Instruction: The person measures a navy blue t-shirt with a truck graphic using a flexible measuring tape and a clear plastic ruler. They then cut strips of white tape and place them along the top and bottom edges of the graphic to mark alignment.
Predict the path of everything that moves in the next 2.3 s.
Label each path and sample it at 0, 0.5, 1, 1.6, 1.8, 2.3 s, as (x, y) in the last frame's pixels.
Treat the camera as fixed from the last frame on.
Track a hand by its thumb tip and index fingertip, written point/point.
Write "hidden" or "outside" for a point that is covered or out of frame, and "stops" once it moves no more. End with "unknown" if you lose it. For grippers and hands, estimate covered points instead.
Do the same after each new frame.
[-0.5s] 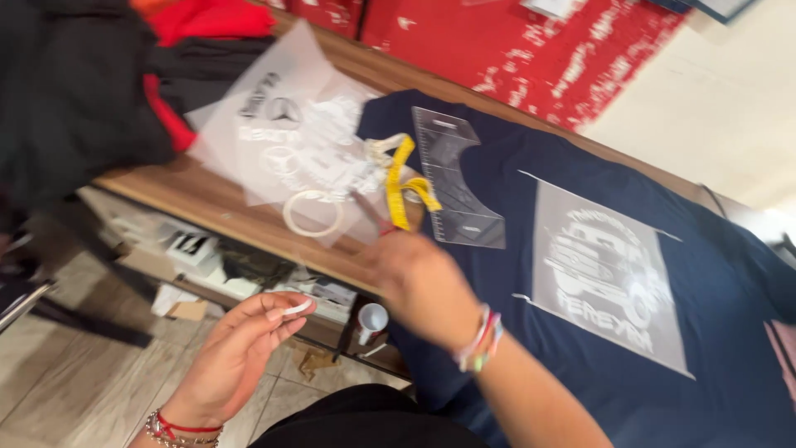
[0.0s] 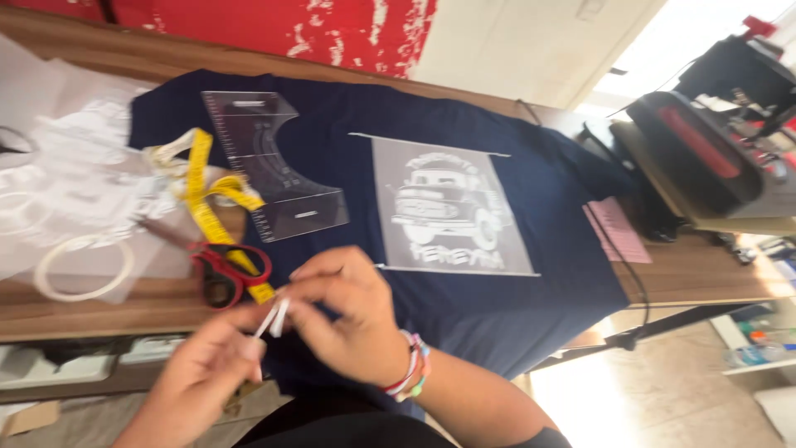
white tape strip: (272, 316) (418, 203) (388, 172) (376, 174) stops
left hand: (254, 346)/(273, 318) (380, 286)/(389, 273) (392, 225)/(386, 227) (387, 216)/(390, 217) stops
right hand: (289, 293)/(283, 290) (458, 129)/(459, 130) (390, 120)/(391, 119) (370, 138)/(370, 139) stops

